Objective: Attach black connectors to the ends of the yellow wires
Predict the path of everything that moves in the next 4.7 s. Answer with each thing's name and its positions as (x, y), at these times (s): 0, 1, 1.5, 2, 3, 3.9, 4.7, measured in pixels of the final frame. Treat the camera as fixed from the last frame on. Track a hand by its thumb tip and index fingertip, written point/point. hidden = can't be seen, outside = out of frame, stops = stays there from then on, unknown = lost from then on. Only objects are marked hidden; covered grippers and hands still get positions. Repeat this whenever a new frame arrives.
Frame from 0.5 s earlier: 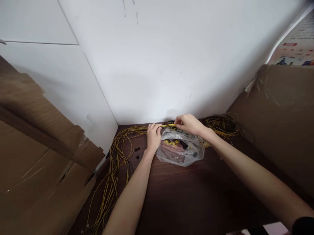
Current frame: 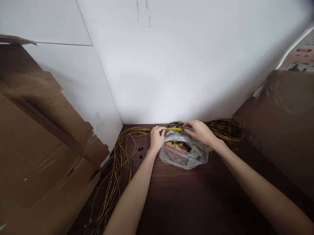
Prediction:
single yellow wire: hidden hidden (139, 139) (149, 146) (150, 155) (155, 156) (145, 164)
left hand: (163, 131)/(166, 129) (140, 150)/(133, 145) (141, 142)/(138, 146) (151, 149)/(148, 135) (131, 175)/(132, 158) (136, 176)/(137, 174) (110, 174)/(117, 167)
right hand: (186, 130)/(184, 128) (185, 161)/(181, 161) (168, 161)/(164, 160) (145, 149)/(144, 156) (168, 130)/(164, 132) (164, 140)/(161, 141) (152, 160)/(152, 162)

